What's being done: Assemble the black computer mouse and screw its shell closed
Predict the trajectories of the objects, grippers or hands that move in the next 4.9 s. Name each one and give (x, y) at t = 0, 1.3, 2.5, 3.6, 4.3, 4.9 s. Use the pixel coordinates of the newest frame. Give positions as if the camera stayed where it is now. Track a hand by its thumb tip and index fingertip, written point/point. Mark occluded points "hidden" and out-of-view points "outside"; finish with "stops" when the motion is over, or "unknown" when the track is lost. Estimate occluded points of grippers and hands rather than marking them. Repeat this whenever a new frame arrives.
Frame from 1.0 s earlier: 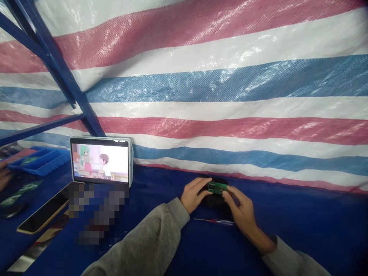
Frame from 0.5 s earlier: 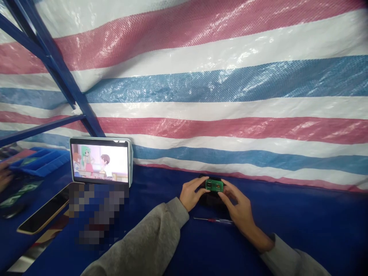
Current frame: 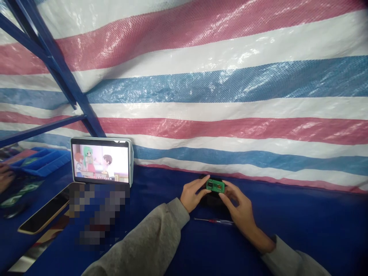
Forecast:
green and brown circuit board: (216, 186) (212, 200) (213, 197) (216, 200) stops
black mouse top shell: (217, 178) (217, 178) (217, 178) (217, 178) (217, 178) (211, 184)
left hand: (211, 191)/(211, 177) (207, 200)/(208, 194) (209, 198)/(210, 192) (210, 202)/(215, 194) (213, 203)/(214, 196) (212, 203)/(211, 195)
right hand: (222, 194)/(223, 182) (230, 191)/(224, 193) (227, 192)/(221, 195) (227, 191)/(221, 196) (226, 192)/(221, 196) (220, 191)/(218, 183)

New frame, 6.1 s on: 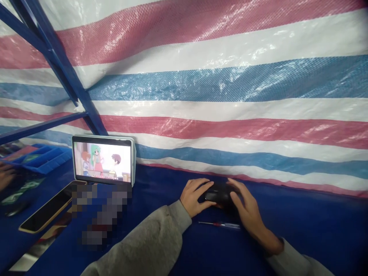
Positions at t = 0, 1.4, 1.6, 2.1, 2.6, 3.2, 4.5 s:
black mouse base: (220, 205) hidden hidden hidden hidden hidden (219, 190)
left hand: (216, 203)/(214, 183) (212, 211)/(216, 183) (211, 211)/(216, 183) (212, 211)/(216, 184) (212, 211)/(216, 184) (212, 210)/(216, 185) (212, 194)/(217, 185)
right hand: (230, 192)/(226, 183) (223, 207)/(218, 191) (223, 208)/(218, 192) (222, 208)/(216, 192) (223, 208)/(217, 192) (222, 207)/(216, 192) (234, 226)/(231, 222)

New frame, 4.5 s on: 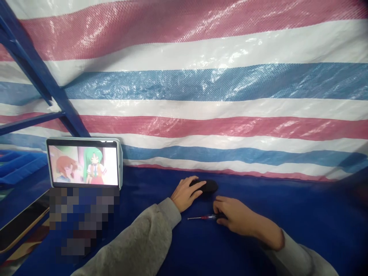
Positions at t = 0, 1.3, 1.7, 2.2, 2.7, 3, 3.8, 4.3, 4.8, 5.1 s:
small screwdriver with red and clear handle: (207, 218) (209, 175) (208, 173) (206, 173) (220, 168) (222, 171) (218, 174) (221, 180) stops
left hand: (200, 191)/(205, 181) (200, 188)/(201, 187) (196, 184)/(198, 185) (194, 182)/(196, 184) (204, 197)/(207, 184) (204, 197)/(208, 186) (204, 198)/(208, 186) (204, 198)/(209, 188) stops
right hand: (221, 218)/(219, 215) (213, 173)/(212, 175) (212, 171)/(212, 173) (211, 170)/(211, 171) (221, 161)/(223, 163) (222, 164)/(224, 168) (218, 168)/(219, 172) (221, 172)/(222, 178) (224, 171)/(219, 174) (216, 171)/(220, 178)

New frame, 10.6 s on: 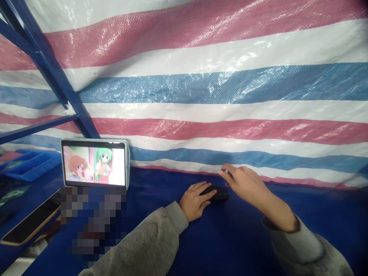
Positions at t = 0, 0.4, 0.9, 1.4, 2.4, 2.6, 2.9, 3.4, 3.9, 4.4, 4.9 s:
right hand: (223, 171)/(223, 173) (224, 171)/(224, 173) (226, 172)/(222, 173) (225, 170)/(225, 174) (225, 173)/(222, 173) (223, 173)/(224, 176) (226, 171)/(226, 176) (230, 173)/(229, 176) (229, 173)/(226, 176) (227, 172)/(226, 174) (231, 174)/(229, 179)

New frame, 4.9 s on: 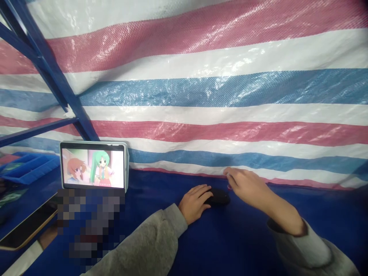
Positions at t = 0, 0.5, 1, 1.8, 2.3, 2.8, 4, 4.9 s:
black mouse top shell: (217, 202) (216, 201) (216, 200) (210, 197) (209, 198) (206, 196) (210, 195) (206, 195)
black mouse base: (217, 197) (216, 195) (216, 196) (210, 193) (209, 193) (206, 191) hidden hidden
small screwdriver with red and clear handle: (229, 186) (229, 186) (228, 185) (217, 197) (213, 220) (212, 221) (212, 221) (215, 201)
left hand: (211, 206)/(214, 196) (211, 205)/(213, 195) (210, 206)/(213, 195) (208, 200)/(211, 189) (203, 190)/(205, 186) (198, 186)/(202, 186) (207, 207)/(208, 189) (200, 186)/(202, 187)
right hand: (229, 175)/(228, 180) (227, 176)/(226, 178) (224, 174)/(225, 175) (224, 190)/(220, 195) (226, 223)/(218, 221) (217, 193)/(214, 189) (214, 198)/(211, 188) (224, 202)/(222, 207)

